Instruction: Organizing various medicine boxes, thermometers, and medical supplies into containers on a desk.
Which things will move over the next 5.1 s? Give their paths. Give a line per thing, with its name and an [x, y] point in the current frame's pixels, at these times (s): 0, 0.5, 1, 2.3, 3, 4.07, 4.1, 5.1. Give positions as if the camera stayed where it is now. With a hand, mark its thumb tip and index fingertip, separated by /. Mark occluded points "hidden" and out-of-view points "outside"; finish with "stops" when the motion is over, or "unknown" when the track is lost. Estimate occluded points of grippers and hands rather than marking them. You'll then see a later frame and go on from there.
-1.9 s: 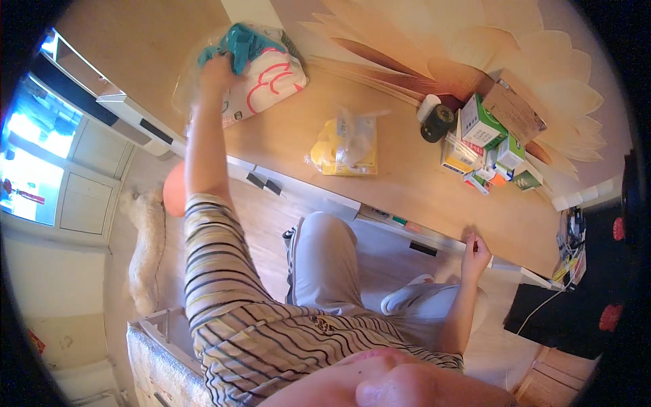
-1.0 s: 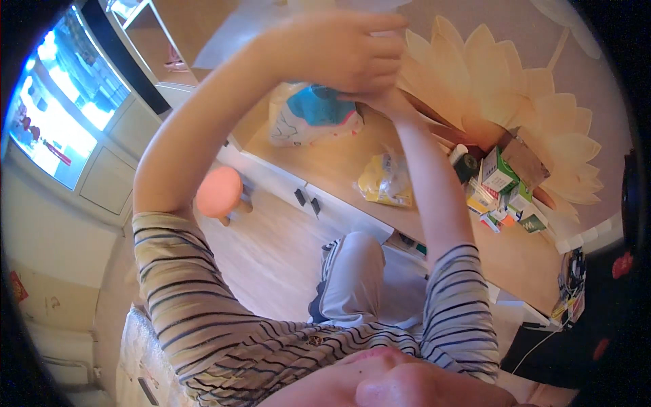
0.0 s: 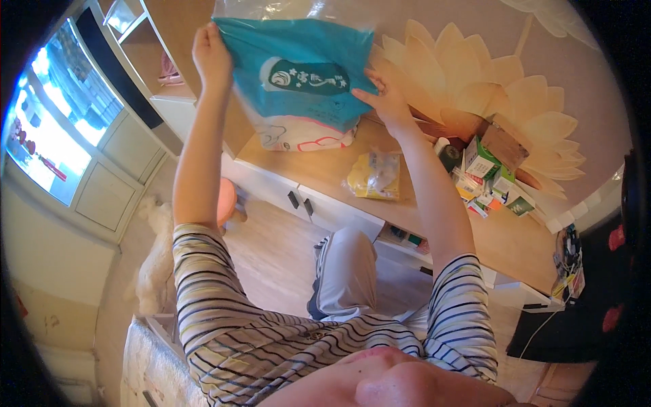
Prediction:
teal and white plastic tissue package: [301, 86] [288, 100] [301, 112] [302, 126] [292, 131] [342, 131] [341, 131] [300, 120]
left hand: [215, 26]/[224, 33] [224, 94]/[216, 68] [253, 109]/[260, 112] [281, 103]/[287, 113] [264, 180]/[256, 165] [326, 161]/[317, 125] [324, 162]/[315, 123] [289, 108]/[287, 98]
right hand: [353, 91]/[359, 72] [346, 88]/[345, 81] [338, 91]/[338, 85] [315, 114]/[324, 91] [321, 161]/[324, 121] [370, 168]/[376, 144] [369, 165]/[375, 142] [325, 139]/[339, 106]

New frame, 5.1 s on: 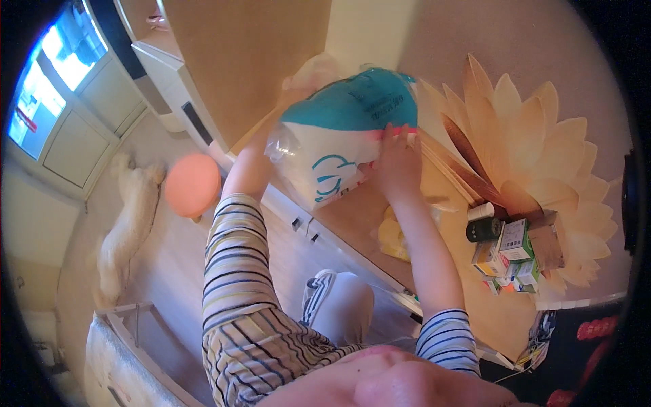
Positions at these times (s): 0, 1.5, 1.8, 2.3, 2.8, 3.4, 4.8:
teal and white plastic tissue package: [341, 132] [329, 92] stops
white plastic bag with red print: [310, 77] [265, 167] [478, 246] [503, 309] [490, 327] [449, 327] [467, 340]
clear plastic bag with yellow packet: [399, 232] [399, 232] [399, 232] [399, 232] [399, 232] [399, 232] [456, 274]
left hand: [316, 94]/[317, 79] [280, 245]/[227, 161] [399, 294]/[421, 244] [485, 286]/[483, 268] [493, 304]/[498, 291] [419, 340]/[435, 332] [443, 284]/[448, 274]
right hand: [361, 161]/[394, 124] [366, 218]/[371, 153] [480, 247]/[503, 200] [506, 307]/[506, 296] [486, 340]/[505, 312] [453, 319]/[459, 313] [464, 328]/[475, 319]

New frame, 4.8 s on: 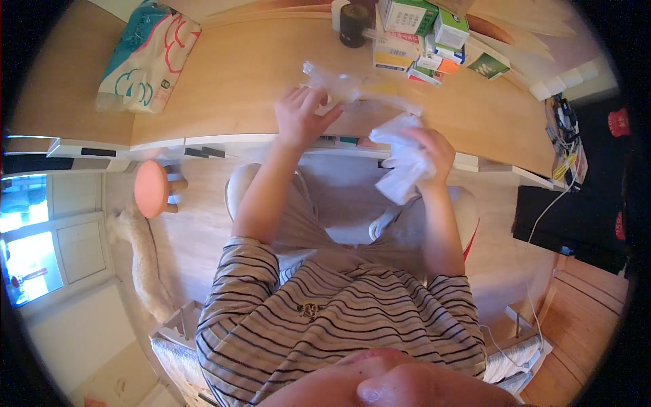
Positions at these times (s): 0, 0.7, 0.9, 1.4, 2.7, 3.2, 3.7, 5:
white plastic bag with red print: [405, 155] [378, 131] [381, 127] [387, 128] [412, 115] [448, 187] [333, 145] [319, 84]
clear plastic bag with yellow packet: [361, 90] [346, 83] [342, 80] [346, 83] [350, 97] [356, 101] [297, 90] [326, 98]
left hand: [341, 107]/[327, 92] [353, 117]/[355, 105] [342, 111]/[339, 108] [330, 104]/[325, 103] [307, 142]/[310, 133] [318, 119]/[320, 113] [297, 119]/[294, 119] [321, 162]/[326, 156]
right hand: [409, 144]/[414, 124] [385, 113]/[379, 100] [384, 113]/[378, 99] [390, 114]/[388, 101] [403, 95]/[406, 84] [510, 201]/[500, 186] [340, 141]/[333, 108] [307, 74]/[311, 58]

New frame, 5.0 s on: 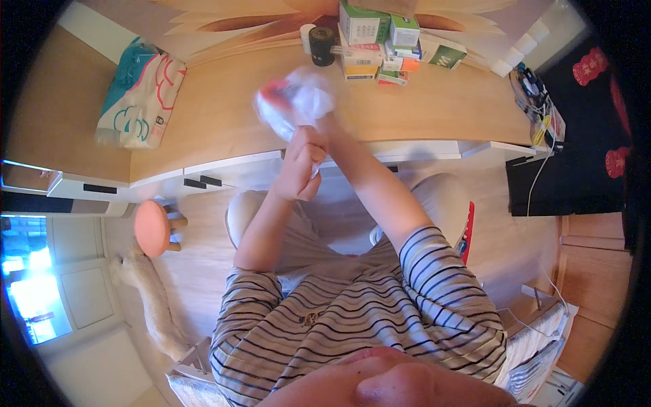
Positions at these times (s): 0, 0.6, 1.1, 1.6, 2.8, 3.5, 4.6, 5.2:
white plastic bag with red print: [295, 104] [286, 110] [282, 112] [291, 109] [299, 117] [296, 112] stops
clear plastic bag with yellow packet: [303, 112] [298, 114] [308, 117] [317, 113] [313, 108] [317, 112] [316, 107] [314, 107]
left hand: [309, 169]/[312, 160] [310, 138]/[307, 121] [301, 127]/[308, 118] [303, 114]/[305, 102] [335, 115]/[337, 106] [338, 125]/[314, 85] [331, 130]/[333, 103] [333, 143]/[337, 112]
right hand: [284, 97]/[285, 82] [316, 97]/[302, 92] [350, 153]/[352, 149] [360, 103]/[347, 101] [340, 124]/[343, 82] [344, 106]/[336, 109] [336, 129]/[328, 121] [338, 127]/[333, 119]

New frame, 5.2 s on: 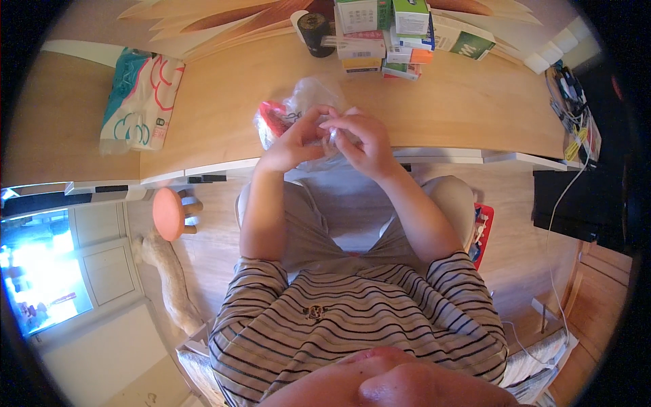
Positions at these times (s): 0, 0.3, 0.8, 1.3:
white plastic bag with red print: [281, 120] [279, 121] [270, 109] [269, 104]
left hand: [328, 150]/[336, 113] [332, 147]/[335, 112] [313, 120]/[311, 111] [285, 110]/[287, 112]

